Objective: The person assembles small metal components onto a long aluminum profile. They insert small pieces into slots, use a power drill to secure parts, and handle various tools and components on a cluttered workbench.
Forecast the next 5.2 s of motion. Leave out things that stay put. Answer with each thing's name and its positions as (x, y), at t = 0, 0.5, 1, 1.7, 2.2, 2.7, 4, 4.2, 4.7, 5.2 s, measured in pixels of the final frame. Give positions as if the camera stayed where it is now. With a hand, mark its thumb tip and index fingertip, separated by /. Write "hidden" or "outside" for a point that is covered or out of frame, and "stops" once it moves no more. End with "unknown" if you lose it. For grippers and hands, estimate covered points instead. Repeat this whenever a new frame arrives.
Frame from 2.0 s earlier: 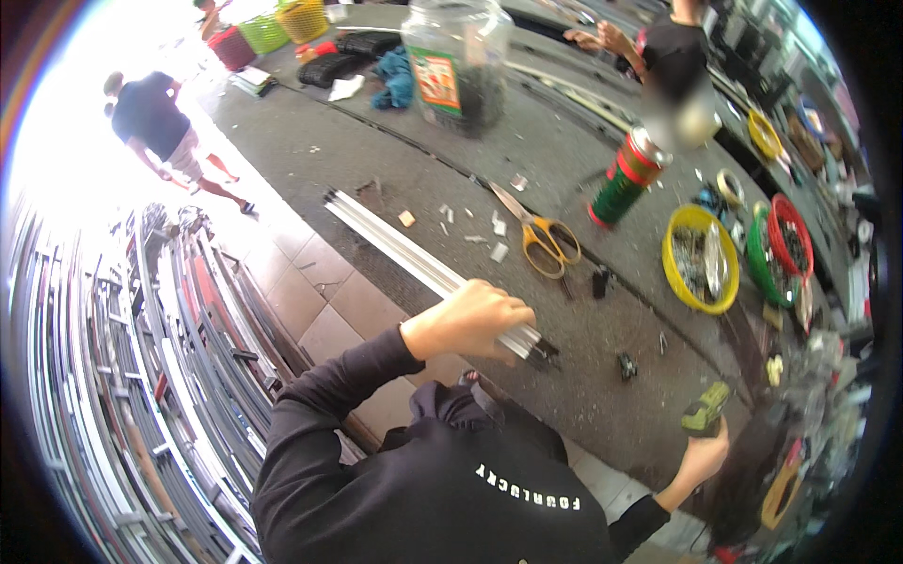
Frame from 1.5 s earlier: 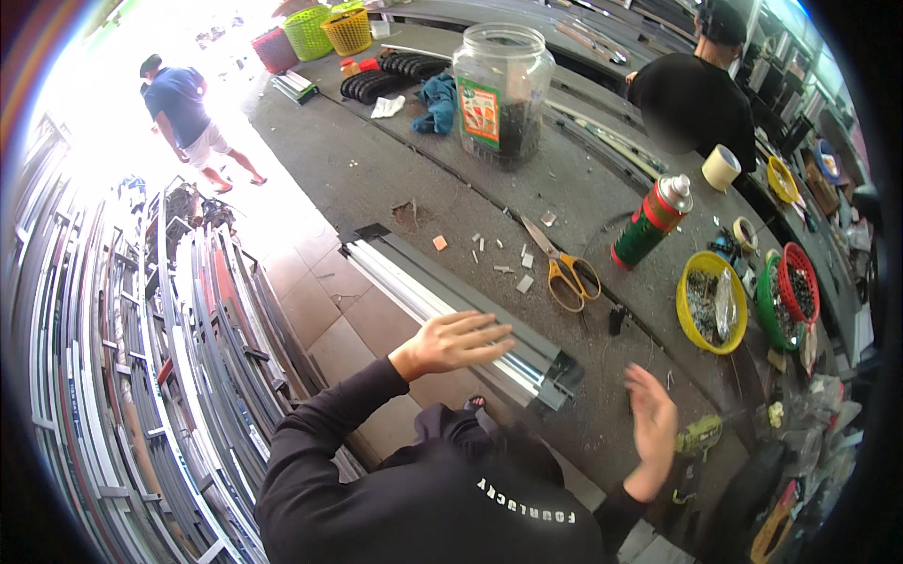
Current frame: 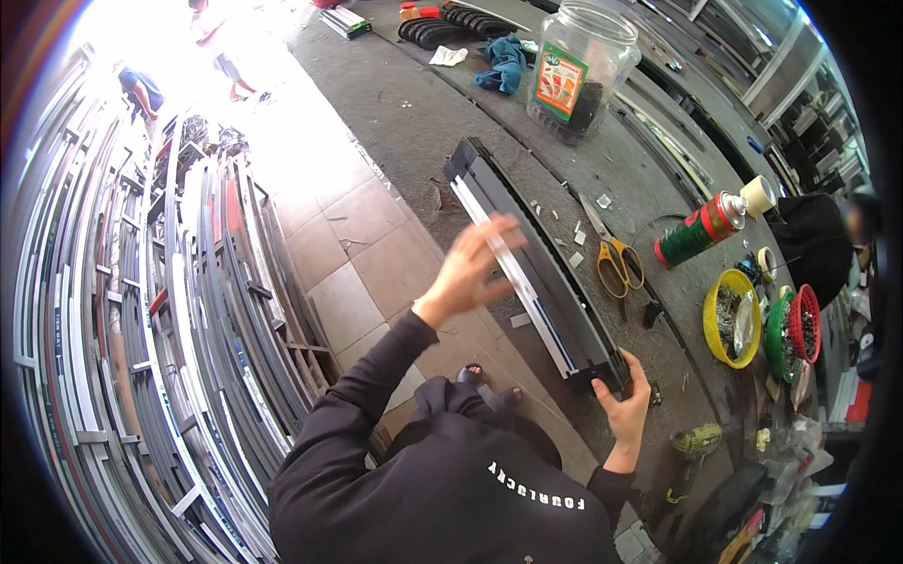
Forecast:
long aluminum profile assembly with black end caps: (533, 265) (515, 269) (515, 273) (524, 279) (530, 283) (517, 293) (583, 431) (579, 430) (620, 408) (593, 380)
thin gray cord: hidden hidden hidden hidden (605, 438) (686, 378) (686, 378) (686, 378) (686, 378) hidden
left hand: (516, 285)/(522, 240) (430, 156)/(445, 156) (416, 136)/(451, 142) (418, 148)/(447, 169) (500, 208)/(505, 195) (536, 328)/(533, 317) (433, 439)/(467, 416) (439, 425)/(462, 400) (548, 350)/(582, 343) (492, 302)/(482, 273)
right hand: (593, 381)/(617, 351) (567, 381)/(589, 370) (559, 389)/(592, 369) (586, 384)/(605, 379) (641, 430)/(628, 426) (565, 400)/(589, 373) (719, 449)/(701, 350) (701, 450)/(695, 367) (635, 471)/(676, 458) (632, 465)/(683, 450)

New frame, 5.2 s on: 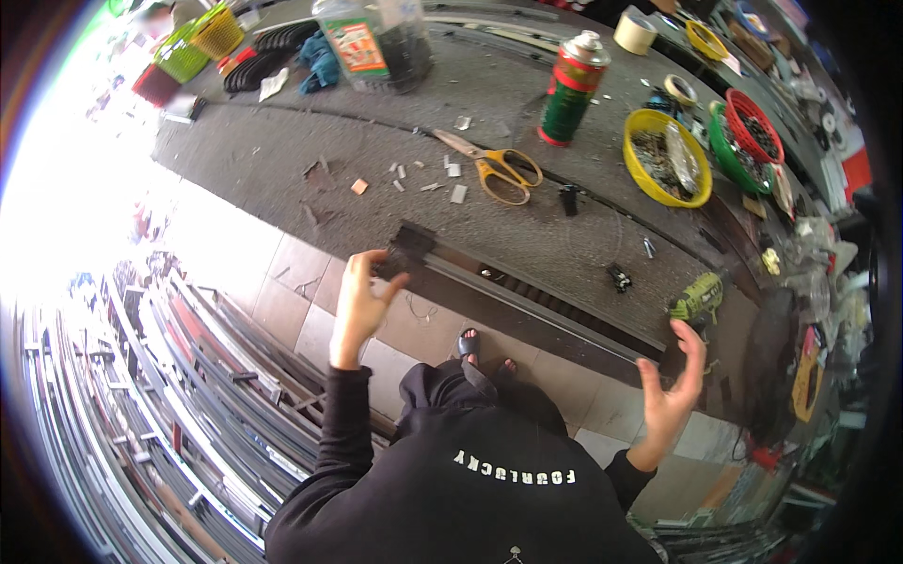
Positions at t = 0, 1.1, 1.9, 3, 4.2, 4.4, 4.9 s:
thin gray cord: hidden (350, 327) (323, 327) (353, 207) (364, 195) (374, 201) (439, 219)
left hand: (407, 276)/(385, 255) (193, 390)/(210, 412) (234, 342)/(251, 331) (387, 267)/(390, 259) (372, 244)/(380, 249) (389, 252)/(395, 258) (407, 260)/(400, 270)
right hand: (627, 364)/(677, 321) (487, 385)/(479, 363) (618, 412)/(617, 415) (453, 256)/(456, 252) (499, 269)/(503, 260) (497, 269)/(500, 260) (464, 275)/(470, 268)

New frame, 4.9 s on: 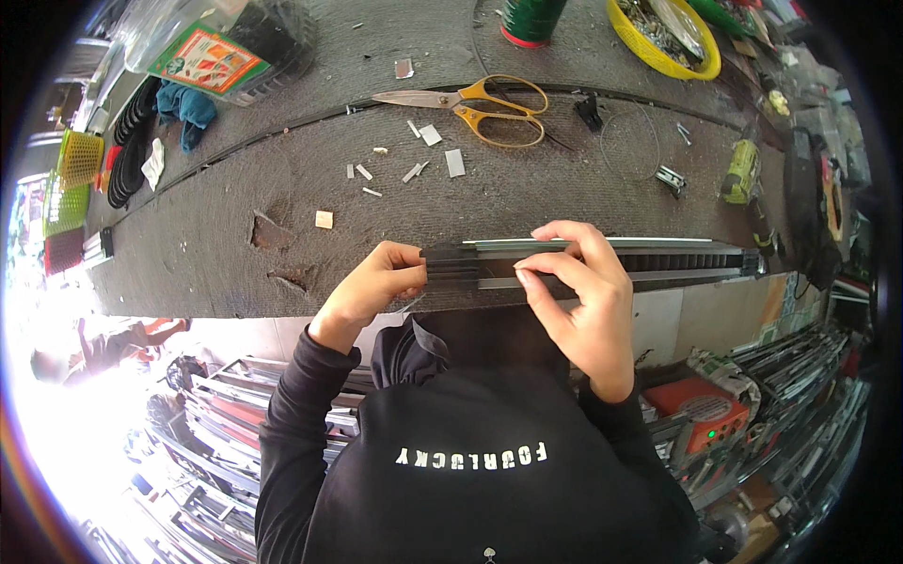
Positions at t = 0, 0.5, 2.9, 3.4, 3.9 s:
long aluminum profile assembly with black end caps: (635, 261) (635, 261) (536, 226) (534, 218) (534, 218)
thin gray cord: (501, 265) (491, 256) hidden hidden (767, 325)
left hand: (433, 274)/(431, 288) (414, 258)/(426, 260) (718, 256)/(713, 219) (806, 308)/(821, 254) (669, 449)/(646, 418)

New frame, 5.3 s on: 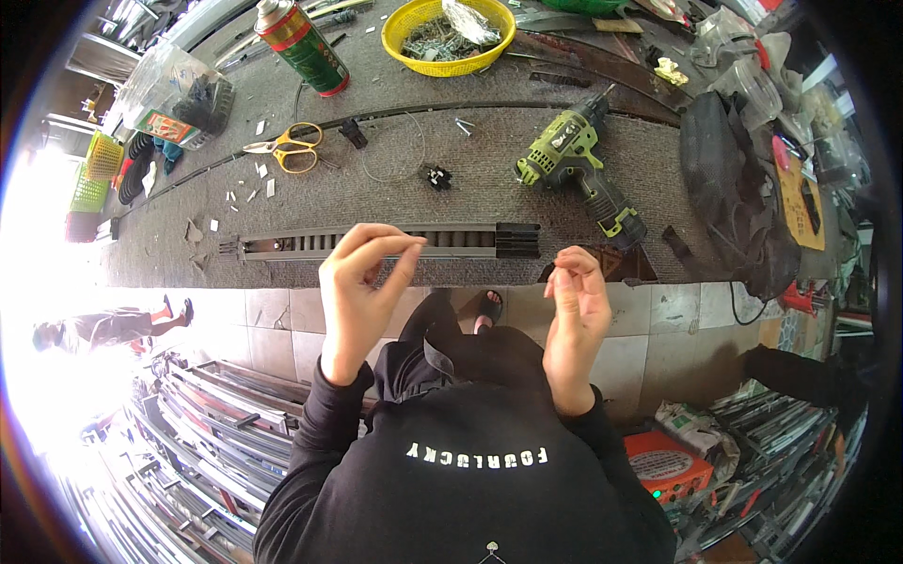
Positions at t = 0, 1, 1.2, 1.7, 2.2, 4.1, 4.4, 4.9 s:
thin gray cord: (451, 248) (418, 246) (425, 241) (437, 235) (505, 245) (695, 243) (689, 229) (667, 309)
left hand: (410, 253)/(413, 242) (388, 243)/(395, 243) (400, 234)/(401, 236) (411, 230)/(408, 225) (480, 247)/(476, 242) (674, 187)/(650, 187) (660, 198)/(641, 204) (523, 285)/(560, 250)
right hand: (558, 274)/(555, 261) (576, 275)/(571, 263) (576, 275)/(570, 263) (570, 274)/(565, 263) (544, 251)/(531, 245) unknown

